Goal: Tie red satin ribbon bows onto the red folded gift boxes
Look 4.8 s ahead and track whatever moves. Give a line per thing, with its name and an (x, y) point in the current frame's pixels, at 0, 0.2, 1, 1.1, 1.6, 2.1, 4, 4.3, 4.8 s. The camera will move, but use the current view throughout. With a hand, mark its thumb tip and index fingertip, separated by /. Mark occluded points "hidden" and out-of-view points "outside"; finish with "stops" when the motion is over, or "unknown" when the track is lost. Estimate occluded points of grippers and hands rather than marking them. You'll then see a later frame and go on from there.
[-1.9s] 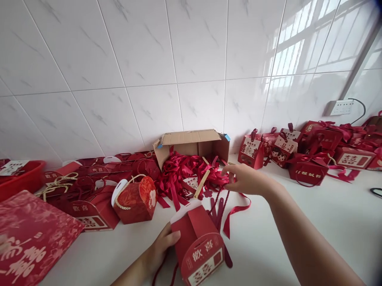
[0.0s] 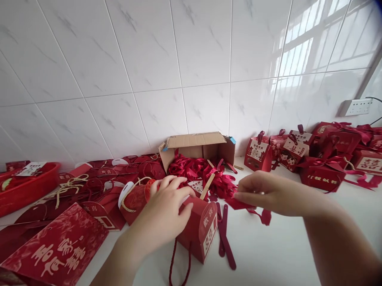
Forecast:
red gift box with red rope handle: (199, 228) (202, 231) (202, 236) (202, 236) (201, 237) (199, 238) (193, 232) (202, 242) (202, 243)
red satin ribbon: (248, 207) (230, 214) (220, 224) (221, 225) (220, 225) (216, 228) (216, 260) (206, 245) (209, 240)
left hand: (193, 205)/(197, 202) (195, 219)/(206, 214) (197, 209)/(205, 215) (198, 208)/(205, 214) (196, 208)/(205, 212) (199, 206)/(206, 213) (187, 199)/(186, 213) (192, 209)/(193, 209) (191, 211)/(196, 203)
right hand: (235, 196)/(254, 206) (223, 207)/(245, 209) (211, 209)/(233, 205) (211, 208)/(233, 205) (213, 208)/(235, 204) (209, 209)/(235, 207) (253, 166)/(243, 172) (202, 207)/(220, 214) (203, 214)/(219, 219)

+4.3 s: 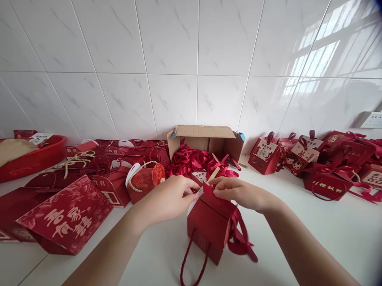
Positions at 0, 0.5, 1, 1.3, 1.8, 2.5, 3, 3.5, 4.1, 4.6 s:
red gift box with red rope handle: (210, 224) (209, 226) (210, 228) (211, 231) (212, 229) (204, 220) (214, 209) stops
red satin ribbon: (237, 220) (235, 217) (235, 217) (235, 218) (207, 202) (203, 204) (195, 193) (214, 188) stops
left hand: (202, 193)/(200, 194) (200, 196)/(204, 189) (202, 198)/(205, 192) (203, 198)/(204, 192) (163, 169)/(159, 176) (188, 204)/(190, 197) (176, 185)/(168, 192) unknown
right hand: (213, 193)/(230, 202) (211, 200)/(228, 206) (212, 199)/(228, 206) (204, 199)/(211, 212) (218, 175)/(219, 188) (231, 202)/(229, 200) (245, 170)/(239, 169) (247, 174)/(263, 184) (252, 190)/(246, 185) (237, 206)/(232, 207)

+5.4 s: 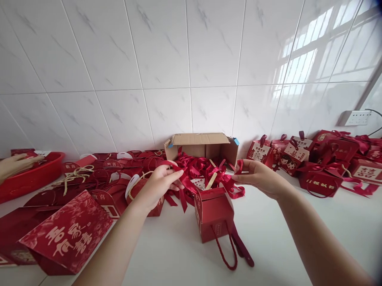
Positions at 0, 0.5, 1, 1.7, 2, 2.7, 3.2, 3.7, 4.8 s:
red gift box with red rope handle: (214, 213) (214, 213) (214, 213) (214, 213) (208, 222) (214, 230) (217, 233) stops
red satin ribbon: (212, 194) (214, 192) (217, 191) (233, 181) (235, 191) (240, 197) (245, 198) (237, 202) (241, 202)
left hand: (185, 170)/(180, 173) (184, 162)/(184, 175) (192, 174)/(191, 180) (186, 167)/(186, 161) (186, 168)/(185, 157) (180, 165)/(179, 152) (170, 165)/(175, 153) unknown
right hand: (232, 176)/(232, 173) (242, 162)/(244, 163) (241, 160)/(242, 161) (246, 160)/(243, 161) (249, 155)/(247, 163) (261, 147)/(266, 166) (265, 145)/(265, 162) (262, 149)/(266, 168) (268, 148)/(268, 164)

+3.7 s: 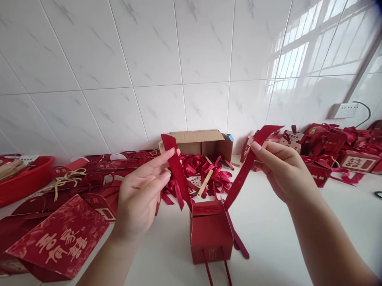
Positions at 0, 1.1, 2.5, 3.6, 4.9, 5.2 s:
red gift box with red rope handle: (211, 232) (212, 232) (212, 235) (212, 235) (212, 235) (212, 242)
red satin ribbon: (230, 199) (232, 199) (205, 178) (204, 174) (209, 218) (206, 219)
right hand: (253, 145)/(257, 164) (259, 144)/(259, 161) (205, 180)/(200, 186) (224, 179)/(213, 175) (252, 206)/(244, 188) (217, 238)/(201, 208)

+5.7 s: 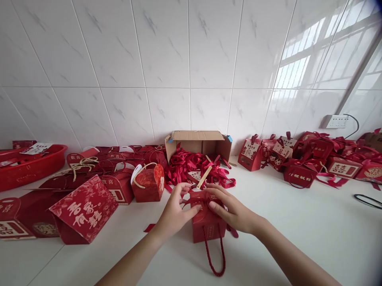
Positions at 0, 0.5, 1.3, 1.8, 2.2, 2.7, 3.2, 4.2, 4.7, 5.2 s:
red gift box with red rope handle: (208, 218) (210, 215) (212, 216) (211, 216) (216, 218) (213, 220) stops
red satin ribbon: (205, 199) (208, 201) (212, 203) (219, 203) (230, 185) (219, 196) (212, 193) (217, 200) (211, 197) (213, 196)
left hand: (199, 204)/(193, 189) (202, 204)/(201, 204) (205, 208)/(199, 205) (200, 204)/(192, 202) (219, 192)/(212, 181) (209, 186)/(204, 177) (199, 198)/(197, 208) (214, 185)/(211, 192) (210, 199)/(202, 196) (209, 198)/(204, 199)
right hand: (211, 205)/(203, 191) (216, 198)/(225, 207) (226, 198)/(236, 209) (236, 196)/(246, 211) (239, 184)/(238, 195) (215, 194)/(213, 197) (214, 193)/(216, 200) (212, 195)/(223, 208) (212, 193)/(220, 196) (213, 200)/(211, 203)

